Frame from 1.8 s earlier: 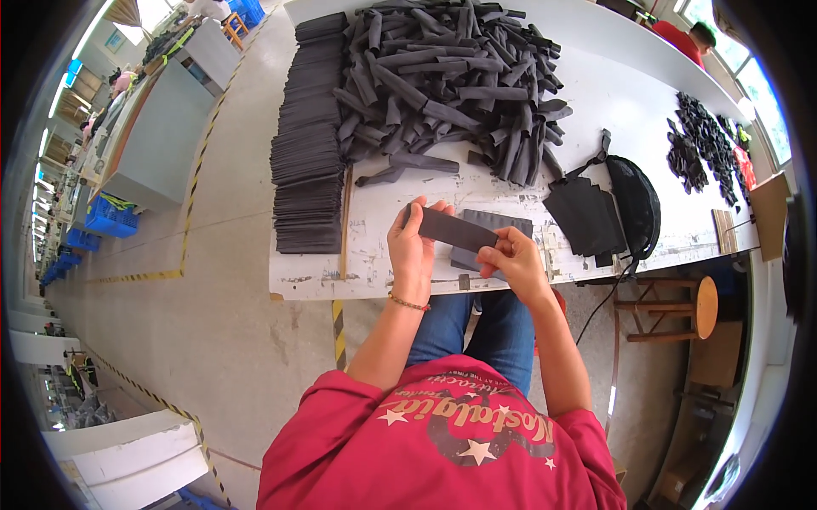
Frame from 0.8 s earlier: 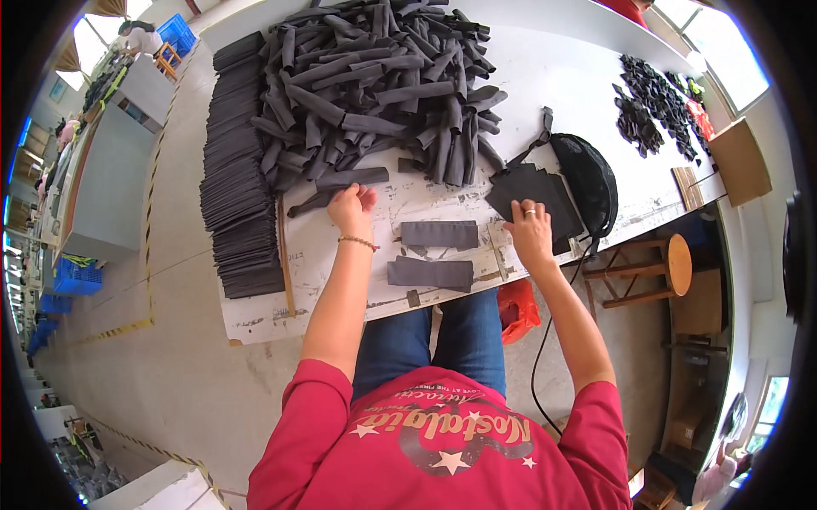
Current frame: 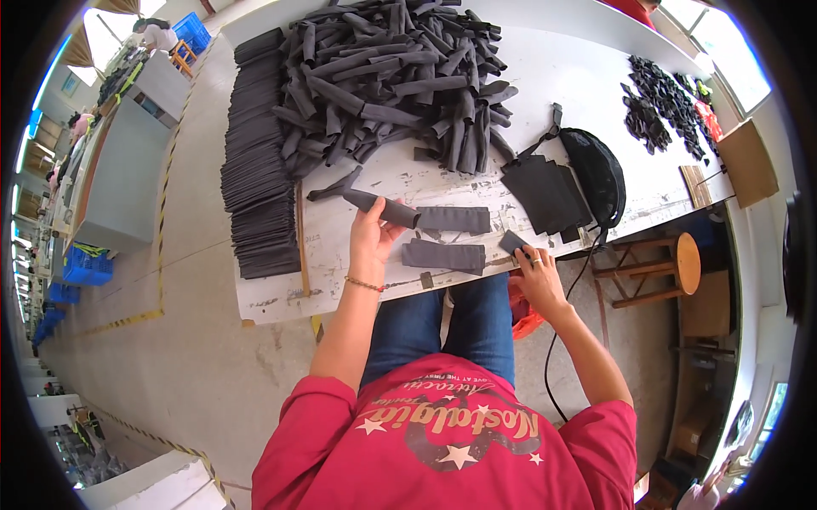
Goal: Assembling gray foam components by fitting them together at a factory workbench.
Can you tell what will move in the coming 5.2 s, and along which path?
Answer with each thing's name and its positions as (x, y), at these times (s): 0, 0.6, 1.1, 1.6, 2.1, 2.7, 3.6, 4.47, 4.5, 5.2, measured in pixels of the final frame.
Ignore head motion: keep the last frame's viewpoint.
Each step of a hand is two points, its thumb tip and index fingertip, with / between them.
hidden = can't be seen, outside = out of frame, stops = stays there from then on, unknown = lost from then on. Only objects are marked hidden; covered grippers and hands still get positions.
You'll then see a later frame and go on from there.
gray fabric sleeve: (382, 208) (401, 205) (413, 211) (392, 202) (395, 211) (399, 218) (402, 219) (417, 225) (421, 226) (442, 271)
flat black foam insert: (521, 251) (484, 247) (494, 237) (452, 236) (441, 242) hidden hidden hidden hidden hidden
left hand: (383, 198)/(384, 199) (406, 203)/(405, 198) (420, 211)/(416, 197) (420, 203)/(437, 200) (422, 203)/(445, 204) (414, 202)/(436, 194) (409, 205)/(428, 195) (396, 199)/(416, 189) (393, 199)/(411, 190) (337, 180)/(329, 169)
right hand: (522, 271)/(521, 252) (475, 260)/(481, 241) (472, 240)/(468, 224) (454, 257)/(458, 232) (441, 257)/(444, 236) (455, 254)/(457, 242) (450, 244)/(452, 238) (460, 227)/(460, 233) (460, 229)/(462, 234) (494, 252)/(499, 245)

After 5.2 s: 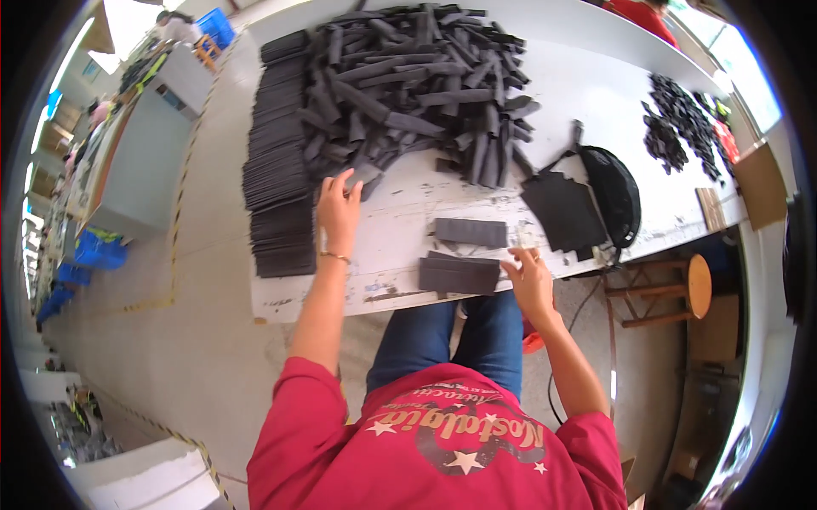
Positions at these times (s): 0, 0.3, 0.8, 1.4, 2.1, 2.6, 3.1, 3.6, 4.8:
gray fabric sleeve: (365, 186) (365, 187) (356, 221) (390, 221) (418, 222) (423, 218) (431, 220) (411, 218) (429, 221)
flat black foam insert: hidden (559, 226) (537, 226) (537, 237) (545, 235) (482, 247) (489, 238) (466, 249) hidden
left hand: (357, 185)/(349, 174) (371, 198)/(373, 192) (365, 222)/(361, 216) (385, 212)/(400, 207) (424, 220)/(422, 207) (431, 216)/(429, 208) (444, 224)/(439, 206) (440, 212)/(459, 211) (435, 203)/(455, 198)
right hand: (508, 265)/(514, 259) (546, 228)/(552, 212) (543, 242)/(544, 236) (543, 254)/(544, 249) (548, 237)/(553, 230) (487, 262)/(491, 240) (497, 250)/(494, 236) (466, 267)/(475, 243) (480, 256)/(482, 248)

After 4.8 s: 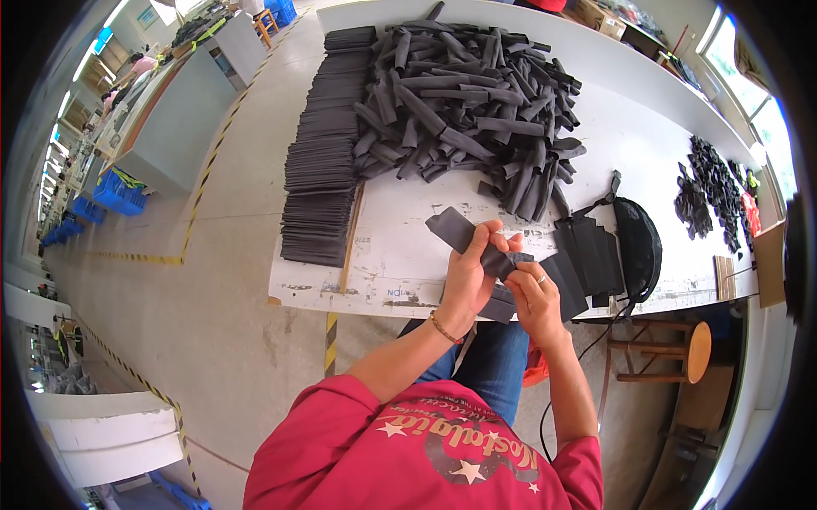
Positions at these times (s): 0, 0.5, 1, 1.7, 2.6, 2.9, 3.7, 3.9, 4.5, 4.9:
gray fabric sleeve: (474, 242) (473, 240) (464, 240) (457, 243) (460, 250) (473, 268) (497, 295) stops
flat black foam insert: (564, 287) (564, 287) (564, 287) (564, 287) (564, 287) (564, 287) (564, 287) (564, 287) (558, 275) (549, 277)
left hand: (480, 226)/(498, 226) (481, 222)/(499, 221) (473, 222)/(491, 221) (476, 230)/(494, 229) (422, 215)/(438, 208) (425, 226)/(443, 224) (481, 311)/(498, 274) (481, 310)/(497, 278) (449, 179)/(448, 180) (455, 153)/(470, 154)
right hand: (509, 285)/(513, 277) (515, 283)/(517, 278) (507, 282)/(508, 278) (502, 277)/(502, 272) (493, 270)/(500, 265) (507, 273)/(505, 281) (512, 300)/(527, 287) (511, 304)/(526, 286) (547, 292)/(559, 277) (542, 299)/(555, 285)

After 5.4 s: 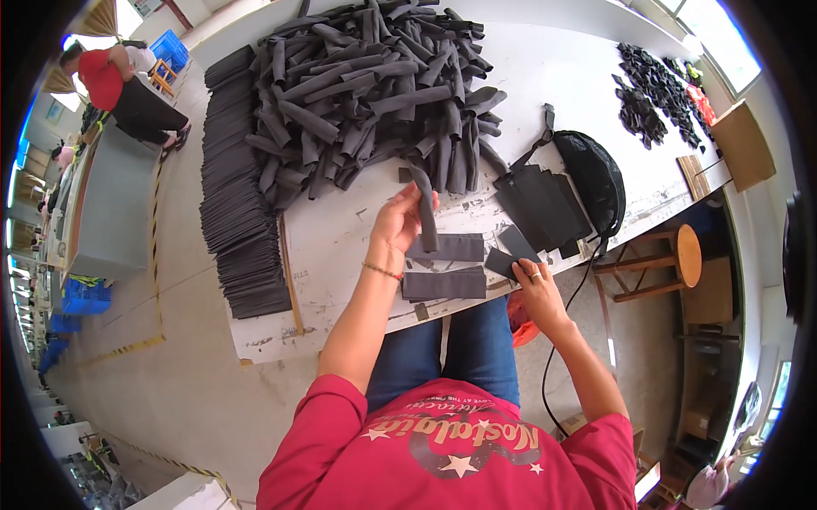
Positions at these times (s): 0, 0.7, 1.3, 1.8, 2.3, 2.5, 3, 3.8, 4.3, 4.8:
gray fabric sleeve: (424, 207) (423, 232) (426, 235) (403, 236) (394, 241) (404, 247) (405, 242) (408, 242) (407, 243) (400, 244)
flat black foam insert: (511, 269) (482, 258) (495, 274) (466, 273) (459, 279) (453, 283) (461, 271) hidden hidden hidden
flat black foam insert: (521, 247) (532, 288) stops
left hand: (414, 186)/(419, 184) (422, 217)/(432, 211) (430, 225)/(439, 220) (444, 230)/(448, 213) (423, 226)/(445, 225) (431, 235)/(456, 230) (405, 220)/(427, 209) (419, 225)/(441, 217) (414, 226)/(435, 215) (399, 232)/(424, 213)
right hand: (520, 289)/(518, 265) (488, 270)/(499, 252) (487, 275)/(485, 257) (464, 273)/(468, 242) (461, 283)/(464, 265) (456, 281)/(460, 265) (467, 273)/(471, 266) (463, 271)/(469, 269) (459, 270)/(462, 266) (452, 254)/(455, 253)

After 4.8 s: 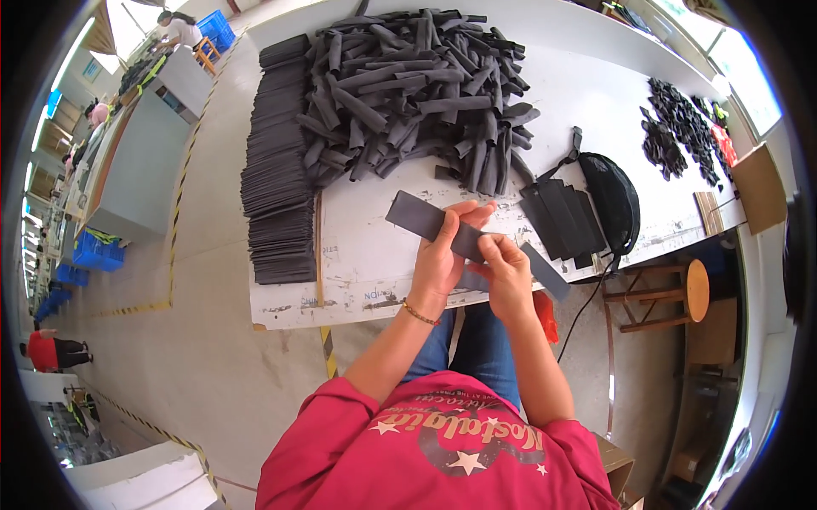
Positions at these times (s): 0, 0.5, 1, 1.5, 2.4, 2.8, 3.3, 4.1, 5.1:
gray fabric sleeve: (438, 226) (485, 245) (465, 253) stops
gray fabric sleeve: (360, 111) (360, 111) (354, 111) (395, 144) (434, 210) (449, 217) (445, 213) (440, 228) (435, 229)
flat black foam insert: (544, 270) (537, 269) (533, 268) (537, 274) (522, 256) (514, 256) (503, 253) (484, 262) hidden
left hand: (440, 212)/(463, 201) (373, 205)/(383, 202) (354, 121)/(355, 122) (393, 157)/(393, 154) (440, 204)/(440, 202) (456, 210)/(456, 209) (476, 223)/(468, 208) (473, 227)/(492, 225) (451, 216)/(470, 210)
right hand: (483, 243)/(485, 243) (510, 247)/(510, 253) (529, 287)/(535, 270) (541, 290)/(541, 282) (515, 265)/(530, 249) (501, 266)/(507, 244) (487, 257)/(499, 231) (483, 272)/(490, 257) (482, 260)/(485, 255)

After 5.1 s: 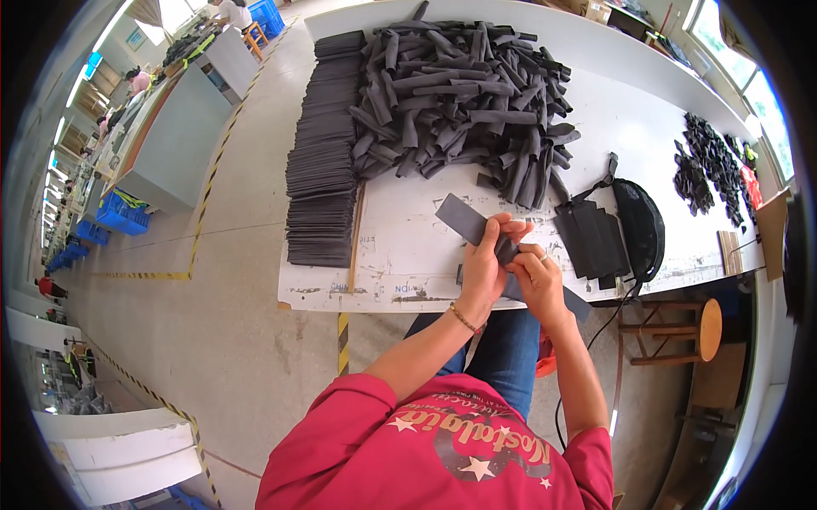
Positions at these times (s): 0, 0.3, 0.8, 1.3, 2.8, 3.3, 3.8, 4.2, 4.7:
gray fabric sleeve: (476, 228) (478, 223) (488, 227) (493, 230) (510, 265) (510, 265) (510, 265) (510, 265) hidden
gray fabric sleeve: hidden hidden hidden hidden (455, 183) (475, 211) (480, 217) (484, 217) (467, 215)
flat black foam insert: (571, 301) (571, 301) (571, 301) (571, 301) (528, 263) (540, 270) (554, 270) (551, 265) (535, 274)
left hand: (490, 219)/(507, 216) (483, 212)/(503, 209) (460, 203)/(476, 193) (454, 202)/(465, 195) (455, 190)/(457, 192) (479, 213)/(485, 209) (489, 225)/(492, 212) (491, 226)/(496, 206) (507, 227)/(518, 216)
right hand: (514, 265)/(517, 261) (509, 257)/(514, 256) (517, 242)/(518, 241) (516, 248)/(518, 253) (520, 278)/(535, 268) (519, 271)/(525, 251) (532, 264)/(534, 247) (539, 264)/(537, 247) (503, 261)/(515, 238)

